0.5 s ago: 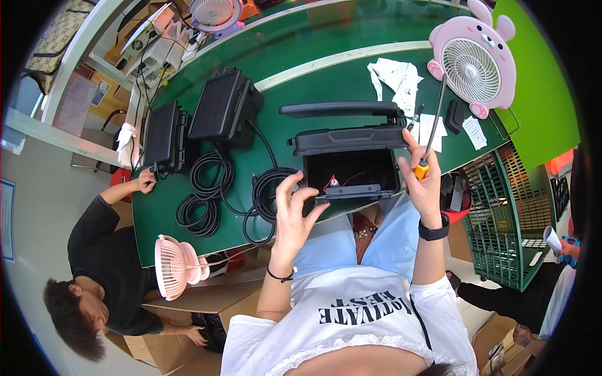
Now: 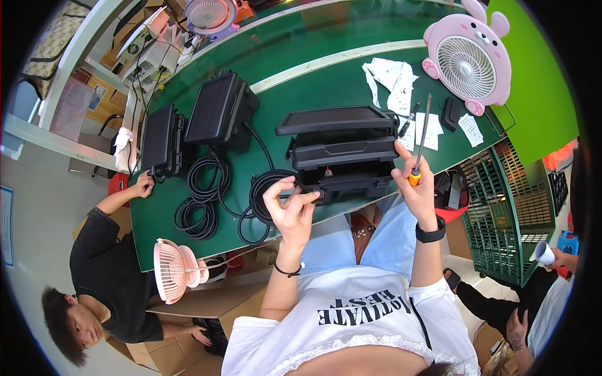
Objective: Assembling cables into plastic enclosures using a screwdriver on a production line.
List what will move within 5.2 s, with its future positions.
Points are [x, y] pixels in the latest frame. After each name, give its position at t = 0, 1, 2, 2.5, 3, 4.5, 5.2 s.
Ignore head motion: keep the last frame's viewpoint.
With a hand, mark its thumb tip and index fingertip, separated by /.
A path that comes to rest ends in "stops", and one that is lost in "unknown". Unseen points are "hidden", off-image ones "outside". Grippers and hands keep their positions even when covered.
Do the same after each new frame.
black plastic enclosure with hinged lid and cable: [342, 158] [340, 150] [343, 154] [343, 146] [338, 150] [311, 127] [314, 127]
long screwdriver with yellow handle: [420, 150] [403, 146] [420, 159] [407, 125] [396, 128] [385, 165] [354, 174]
left hand: [311, 195]/[315, 195] [313, 165]/[305, 154] [313, 167]/[289, 139] [309, 146]/[290, 122] [313, 154]/[283, 126] [315, 119]/[294, 104] [294, 123]/[287, 113]
right hand: [393, 172]/[410, 174] [378, 171]/[402, 168] [375, 166]/[397, 170] [377, 144]/[400, 138] [374, 146]/[393, 145] [395, 185]/[396, 167] [372, 199]/[369, 181]

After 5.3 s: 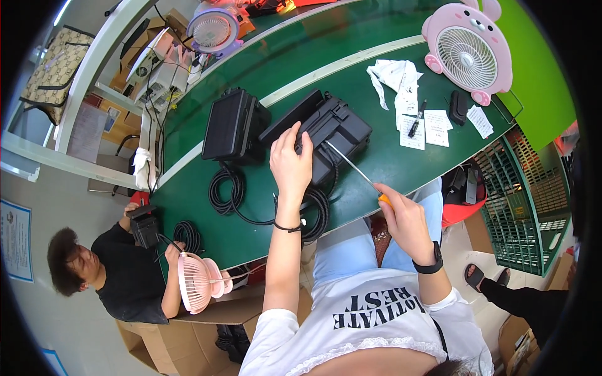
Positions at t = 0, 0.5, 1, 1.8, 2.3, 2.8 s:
long screwdriver with yellow handle: [367, 179] [365, 184] [361, 189] [359, 190] [357, 193] [414, 169]
left hand: [305, 134]/[297, 124] [306, 135]/[299, 124] [305, 135]/[299, 125] [306, 137]/[299, 126] [308, 138]/[299, 126] [300, 154]/[297, 137]
right hand: [384, 203]/[380, 186] [383, 202]/[373, 188] [378, 212]/[373, 193] [375, 216]/[372, 196] [370, 215]/[368, 195] [407, 202]/[411, 187]

